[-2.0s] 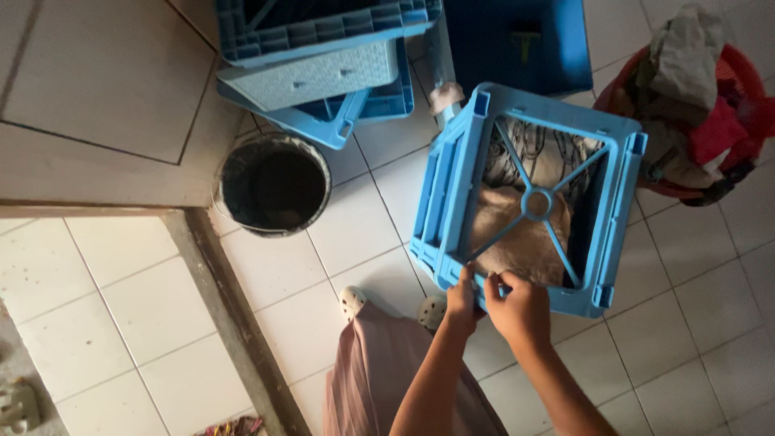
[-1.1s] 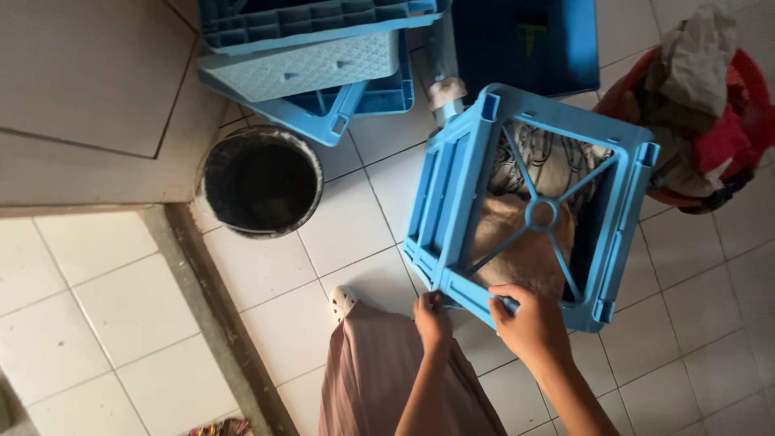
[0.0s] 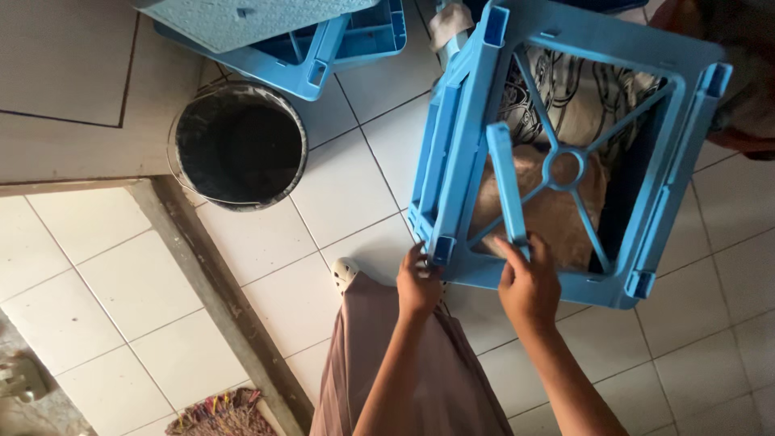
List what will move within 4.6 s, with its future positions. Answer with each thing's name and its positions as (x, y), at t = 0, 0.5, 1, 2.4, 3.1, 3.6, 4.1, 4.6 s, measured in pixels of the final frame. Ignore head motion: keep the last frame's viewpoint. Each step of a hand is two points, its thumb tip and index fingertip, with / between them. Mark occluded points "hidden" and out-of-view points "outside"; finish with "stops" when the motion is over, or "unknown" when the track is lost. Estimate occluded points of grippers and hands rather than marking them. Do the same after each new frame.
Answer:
blue plastic corner post: (507, 190) (500, 194) (488, 188) (538, 87) (527, 17) (519, 8) outside (483, 9)
left hand: (443, 267)/(422, 241) (452, 268)/(429, 221) (444, 265)/(386, 212) (480, 140)/(445, 98) (494, 150)/(463, 112) (468, 120)/(467, 70) (527, 35)/outside (505, 41)/outside
right hand: (509, 262)/(499, 237) (501, 262)/(494, 231) (456, 249)/(468, 221) (578, 88)/(583, 66) outside outside outside outside

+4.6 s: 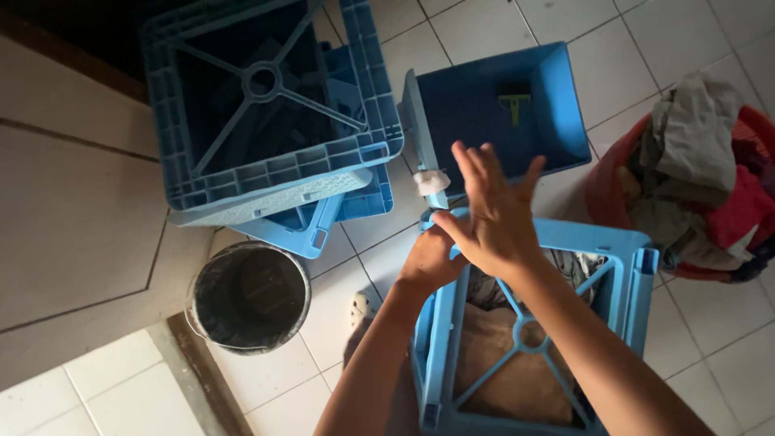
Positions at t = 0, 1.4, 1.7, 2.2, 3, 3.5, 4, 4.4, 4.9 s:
blue plastic corner post: (454, 242) hidden hidden hidden hidden (483, 303) stops
blue plastic corner post: hidden hidden hidden hidden (309, 160) (276, 265) outside outside outside
left hand: (470, 256)/(474, 225) (268, 210)/(264, 198) (271, 212)/(270, 201) (275, 210)/(273, 200) (269, 214)/(261, 196) (275, 304)/(227, 263) outside outside outside
right hand: (429, 215)/(462, 145) (293, 195)/(275, 177) (303, 181)/(305, 170) (302, 180)/(298, 168) (314, 178)/(319, 161) (278, 285)/(262, 258) outside outside outside

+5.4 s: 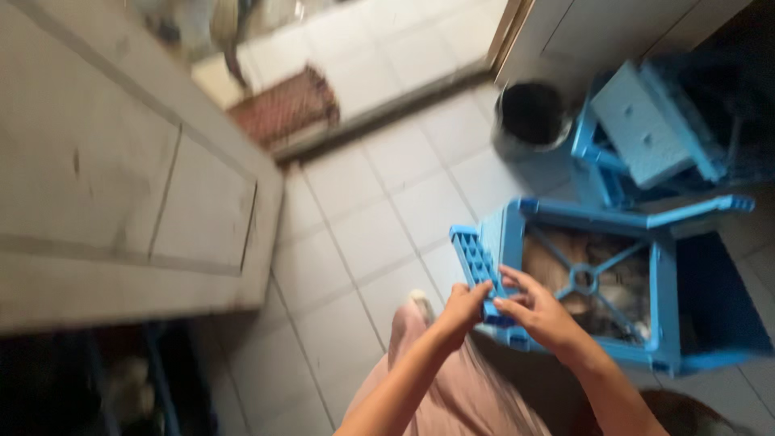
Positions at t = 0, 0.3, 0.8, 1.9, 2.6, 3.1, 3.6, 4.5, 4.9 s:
blue plastic corner post: (480, 271) (468, 321) (542, 319) (522, 321) (518, 309) (529, 317) (518, 309) (508, 307) (510, 306)
left hand: (490, 282)/(491, 294) (478, 317)/(488, 328) (498, 346)/(502, 343) (519, 337)/(525, 339) (522, 318)/(533, 315) (524, 322)/(537, 316) (520, 319)/(533, 313) (513, 315)/(528, 310) (507, 308)/(522, 304)
right hand: (497, 299)/(497, 265) (489, 354)/(481, 314) (567, 346)/(552, 321) (546, 352)/(525, 326) (542, 322)/(535, 307) (525, 283)/(523, 280) (522, 287)/(526, 298) (519, 286)/(526, 300) (518, 294)/(522, 303)

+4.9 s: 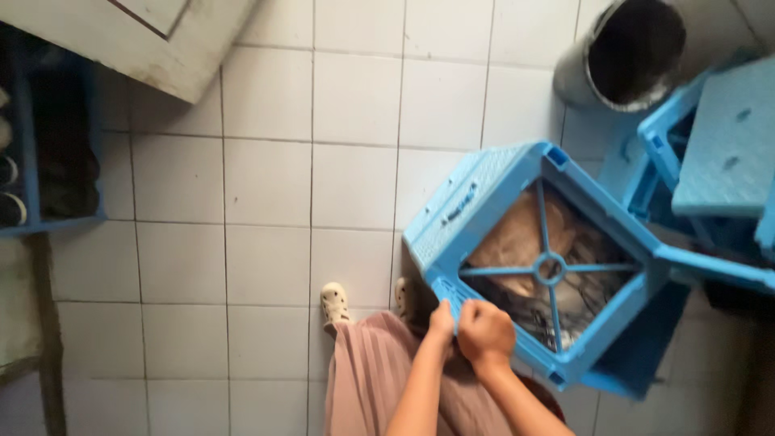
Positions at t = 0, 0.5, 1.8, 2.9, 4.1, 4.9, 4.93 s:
blue plastic corner post: (452, 298) (457, 293) (462, 333) outside hidden hidden hidden
left hand: (448, 286)/(465, 291) (455, 292)/(468, 298) (454, 329)/(454, 309) (454, 381)/(458, 361) (354, 109)/(391, 102) outside outside
right hand: (470, 298)/(468, 306) (479, 283)/(476, 297) (468, 346)/(465, 322) (473, 375)/(472, 355) (462, 138)/(455, 123) outside outside

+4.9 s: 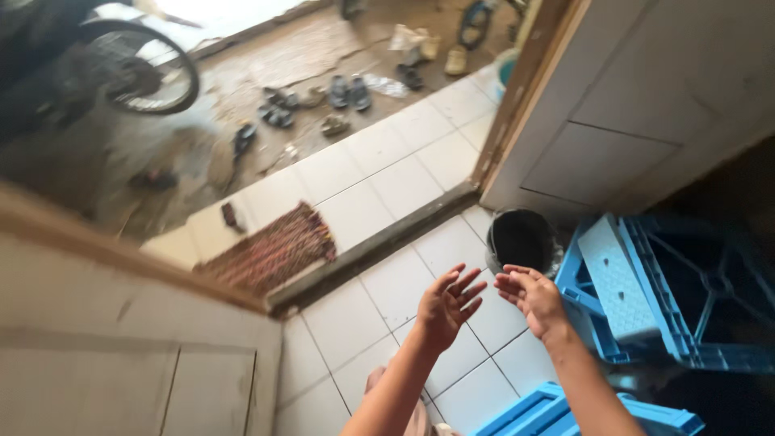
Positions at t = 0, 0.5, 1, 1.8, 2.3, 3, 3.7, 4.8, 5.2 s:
blue plastic corner post: hidden hidden hidden hidden (577, 293) (703, 226) (767, 224) outside outside
left hand: (454, 278)/(464, 267) (508, 230)/(515, 232) (570, 233)/(573, 237) (588, 257)/(590, 255) (577, 252)/(579, 253) (659, 238)/(664, 211) (749, 255)/(746, 263) outside outside
right hand: (517, 278)/(508, 273) (572, 246)/(564, 242) (626, 261)/(622, 259) (581, 273)/(580, 274) (579, 299)/(583, 298) (688, 216)/(680, 219) outside/(755, 254) outside outside

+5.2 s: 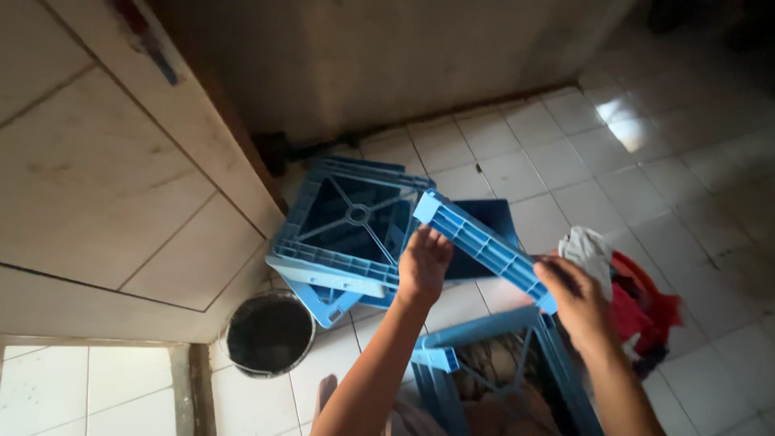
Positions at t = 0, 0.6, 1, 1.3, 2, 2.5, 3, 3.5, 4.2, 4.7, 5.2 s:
blue plastic corner post: (487, 251) (589, 310) (580, 300) (575, 292) (571, 285) (569, 291) (563, 296) (563, 311) (562, 309) hidden hidden
left hand: (423, 227)/(434, 227) (491, 277)/(496, 272) (512, 298)/(519, 295) (523, 299)/(527, 299) (526, 303)/(531, 301) (524, 300)/(530, 300) (561, 307)/(575, 291) (558, 314)/(570, 304) (553, 310)/(569, 304) (550, 311)/(556, 307) (557, 305)/(567, 296)
right hand: (538, 268)/(533, 265) (611, 310)/(622, 310) (595, 305)/(604, 304) (587, 300)/(596, 306) (581, 294)/(589, 290) (581, 297)/(587, 294) (573, 297)/(574, 289) (585, 258)/(614, 241) (579, 270)/(605, 257) (571, 257)/(615, 244) (559, 266)/(598, 242)

